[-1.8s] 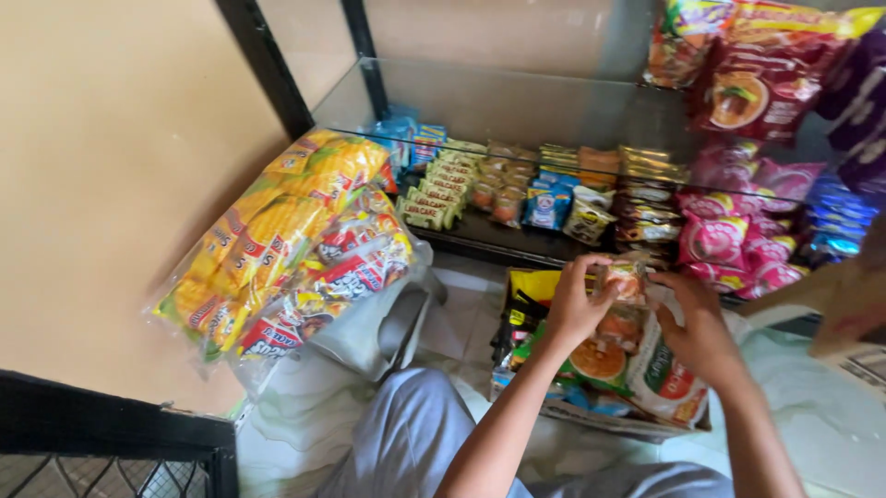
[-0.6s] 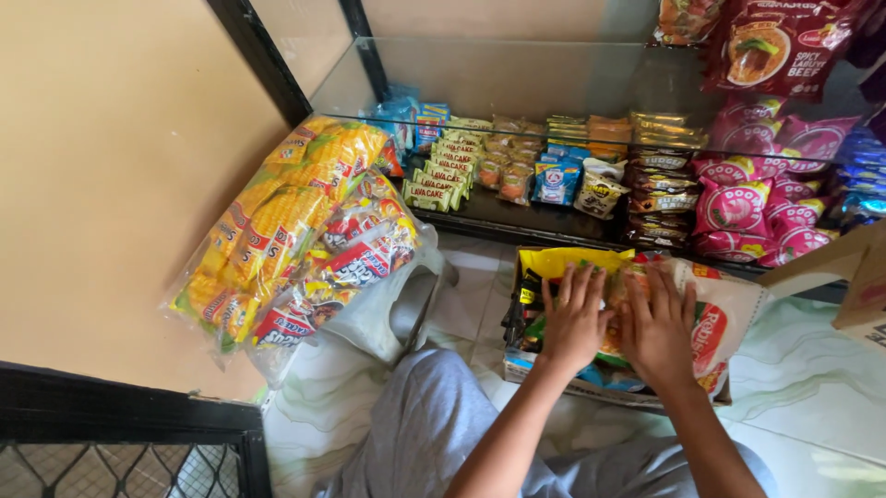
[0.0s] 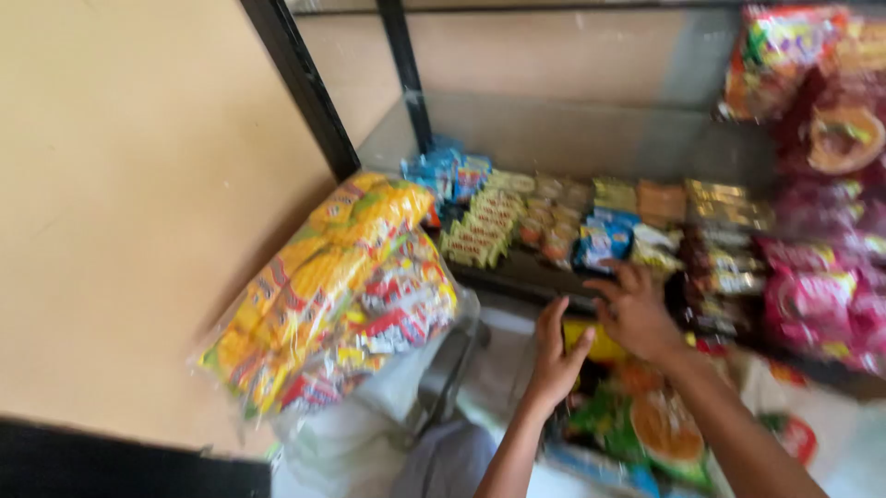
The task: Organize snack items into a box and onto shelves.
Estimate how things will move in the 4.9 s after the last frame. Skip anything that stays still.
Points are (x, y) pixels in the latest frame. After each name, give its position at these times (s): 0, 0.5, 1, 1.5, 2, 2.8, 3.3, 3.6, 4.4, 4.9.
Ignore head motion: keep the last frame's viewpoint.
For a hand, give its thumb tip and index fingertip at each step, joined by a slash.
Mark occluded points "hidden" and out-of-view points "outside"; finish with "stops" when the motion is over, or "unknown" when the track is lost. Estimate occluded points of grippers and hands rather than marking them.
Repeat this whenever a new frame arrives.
clear-wrapped orange cupcake: (694, 379) (692, 376) (690, 374) (703, 373) (703, 373) hidden hidden hidden hidden (672, 360)
clear-wrapped orange cupcake: (558, 245) (556, 249) (594, 303) (652, 366) (659, 364) hidden hidden hidden (624, 352) (624, 352)
clear-wrapped orange cupcake: hidden hidden hidden hidden hidden hidden hidden hidden (521, 268) (586, 276)
left hand: (594, 337)/(566, 300) (537, 289)/(542, 280) (586, 308)/(570, 279) (646, 367)/(633, 338) (663, 367)/(651, 336) (546, 286)/(537, 267) (539, 298)/(527, 287) (541, 298)/(529, 286) (534, 290)/(520, 274) (596, 276)/(576, 264)
right hand: (602, 310)/(588, 287) (549, 277)/(555, 247) (610, 303)/(615, 272) (721, 388)/(719, 352) (714, 405)/(703, 365) (542, 252)/(537, 237) (521, 207)/(524, 190) (523, 200)/(527, 207) (548, 251)/(542, 243) (619, 307)/(615, 272)

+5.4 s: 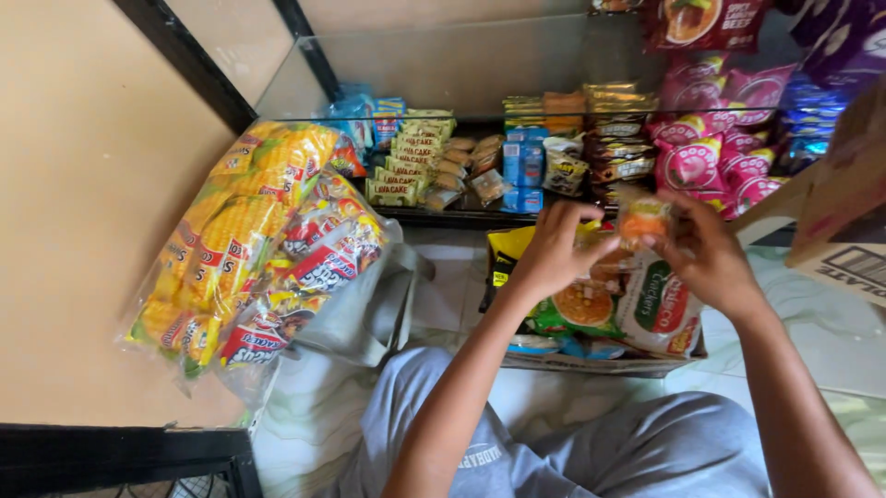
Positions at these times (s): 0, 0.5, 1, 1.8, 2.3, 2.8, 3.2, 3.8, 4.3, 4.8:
clear-wrapped orange cupcake: (644, 221) (534, 231) (523, 263) (505, 257) stops
clear-wrapped orange cupcake: (489, 187) (489, 187) (489, 187) (490, 197) (490, 204) (531, 207) (517, 286) (516, 303) (516, 289) (516, 289)
left hand: (614, 243)/(595, 212) (542, 257)/(514, 192) (532, 286)/(533, 249) (493, 244)/(486, 224) (491, 226)/(477, 216) (519, 212)/(504, 179) (505, 290)/(498, 270) (511, 315)/(503, 279) (466, 228)/(459, 215) (449, 231)/(442, 226)
right hand: (643, 241)/(663, 191) (561, 254)/(553, 216) (607, 254)/(590, 230) (503, 216)/(486, 194) (501, 215)/(483, 200) (557, 192)/(551, 176) (601, 282)/(585, 275) (562, 315)/(539, 300) (482, 230)/(470, 219) (457, 232)/(448, 223)

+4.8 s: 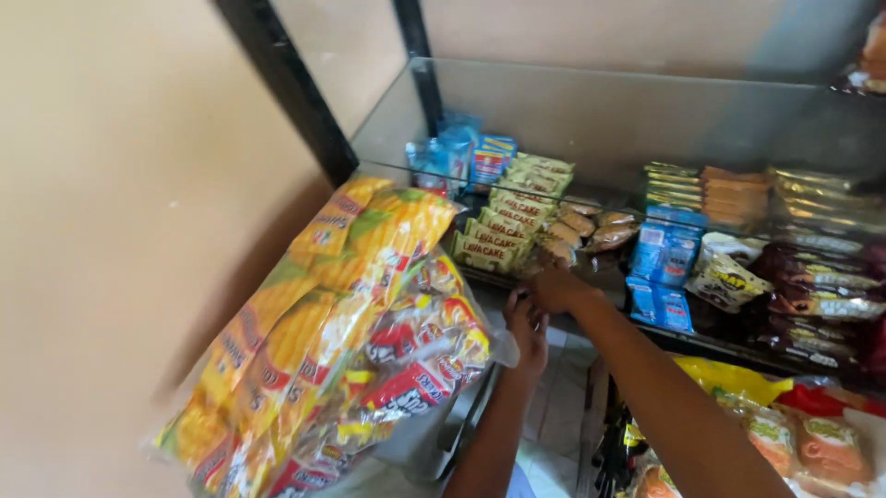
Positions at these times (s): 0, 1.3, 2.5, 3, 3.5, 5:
clear-wrapped orange cupcake: (537, 266) outside hidden hidden hidden outside
bunch of wrapped cupcakes: (609, 230) (609, 230) (609, 230) (565, 217) (576, 228) (573, 271)
clear-wrapped cupcake with white label: hidden (560, 282) hidden (540, 248) (533, 252) (529, 302)
left hand: (529, 299)/(519, 288) outside/(706, 441) (583, 282)/(556, 230) (562, 282)/(547, 247) (549, 265)/(538, 247) (550, 315)/(534, 295)
right hand: (538, 302)/(527, 285) outside/(779, 460) (612, 288)/(606, 221) (573, 253)/(553, 213) (581, 257)/(569, 207) (590, 314)/(560, 240)

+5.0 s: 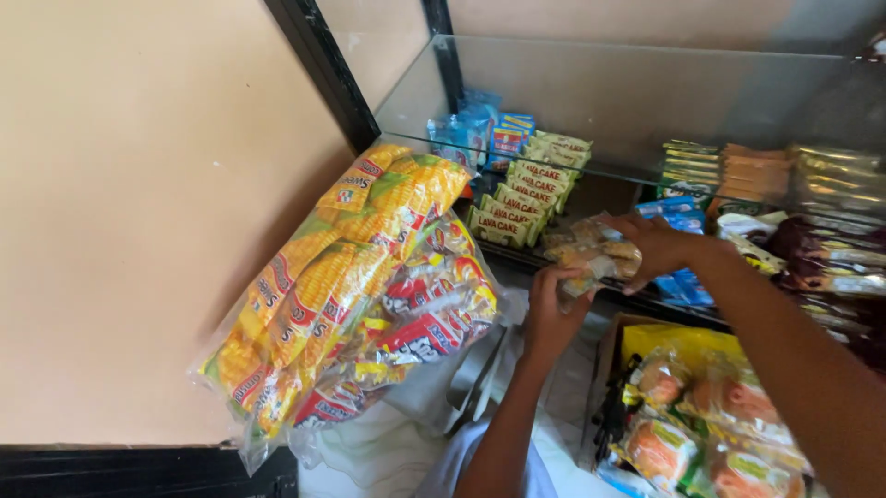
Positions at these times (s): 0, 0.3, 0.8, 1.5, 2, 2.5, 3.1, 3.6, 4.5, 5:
bunch of wrapped cupcakes: (613, 249) (669, 267) (875, 431) (841, 469) (823, 463) (808, 457) stops
clear-wrapped cupcake with white label: (579, 275) (642, 295) (823, 487) (840, 497) (844, 492) (724, 456) (595, 380) (593, 380) outside hidden
left hand: (593, 291)/(578, 271) (650, 312)/(636, 275) (774, 446)/(756, 390) (792, 472)/(802, 428) (797, 462)/(800, 419) (690, 432)/(684, 407) (593, 376)/(566, 351) (596, 371)/(568, 348) (852, 417)/(882, 360) (698, 369)/(688, 323)
right hand: (629, 294)/(599, 219) (674, 317)/(650, 236) outside outside/(845, 436) (799, 497)/(848, 429) outside outside outside (844, 481)/(860, 456) (794, 440)/(784, 420)

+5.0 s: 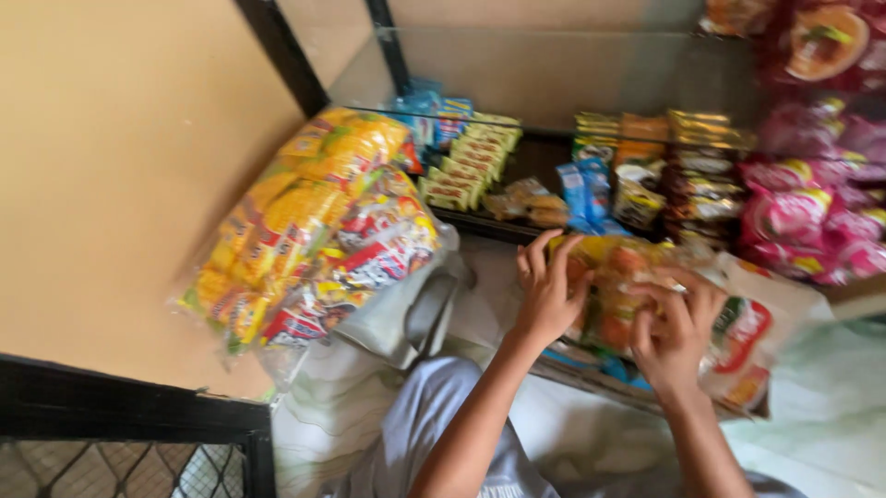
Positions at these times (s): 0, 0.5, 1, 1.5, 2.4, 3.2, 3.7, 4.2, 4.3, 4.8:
clear-wrapped orange cupcake: (547, 203) (527, 195) (539, 205) (545, 204) (570, 255) hidden hidden (568, 257) stops
left hand: (592, 274)/(579, 237) (522, 238)/(511, 229) (514, 252)/(514, 249) (538, 230)/(517, 208) (586, 280)/(587, 248) (615, 276)/(617, 239) (629, 291)/(622, 247) (561, 241)/(549, 210) (532, 237)/(524, 214) (507, 254)/(516, 242)
right hand: (647, 303)/(636, 286) (530, 207)/(524, 198) (544, 202)/(546, 197) (563, 195)/(556, 186) (670, 264)/(658, 238) (650, 309)/(631, 282) (657, 279)/(674, 244) (672, 248)/(654, 224) (634, 242)/(614, 223) (550, 242)/(554, 230)

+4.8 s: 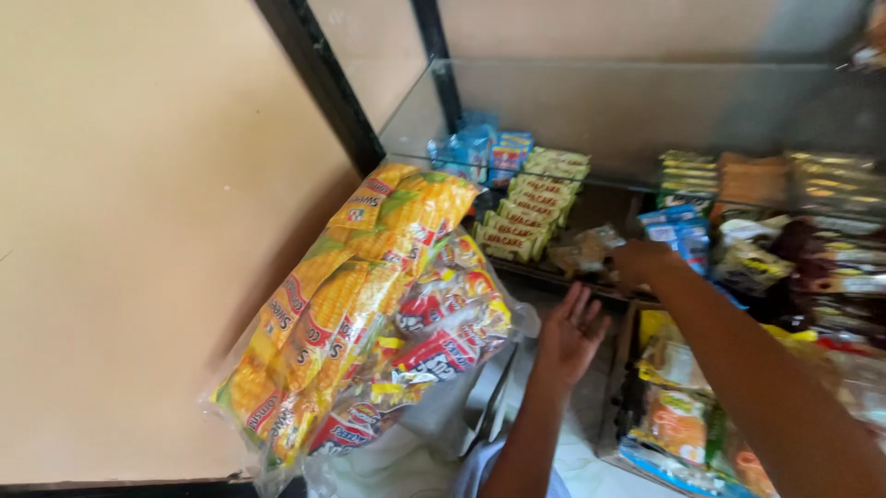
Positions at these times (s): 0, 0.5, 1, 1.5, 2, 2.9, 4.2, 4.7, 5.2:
clear-wrapped orange cupcake: (623, 274) (649, 259) (734, 394) (679, 379) (670, 379) (655, 378) stops
clear-wrapped orange cupcake: (570, 256) (570, 256) (570, 256) (570, 256) (570, 256) (549, 243) (653, 454) (643, 479) (652, 478)
left hand: (567, 302)/(576, 287) (585, 326)/(585, 309) (700, 400)/(684, 369) (657, 378)/(654, 353) (565, 293)/(561, 270) (566, 271)/(554, 253) (630, 425)/(628, 416) (620, 445)/(612, 445) (616, 438)/(613, 440)
right hand: (618, 286)/(621, 272) (645, 279)/(636, 252) (781, 424)/(809, 372) (702, 453)/(696, 423) (639, 351)/(621, 312) (593, 288)/(574, 276) (694, 477)/(686, 439) (683, 483)/(674, 487) outside/(686, 497)

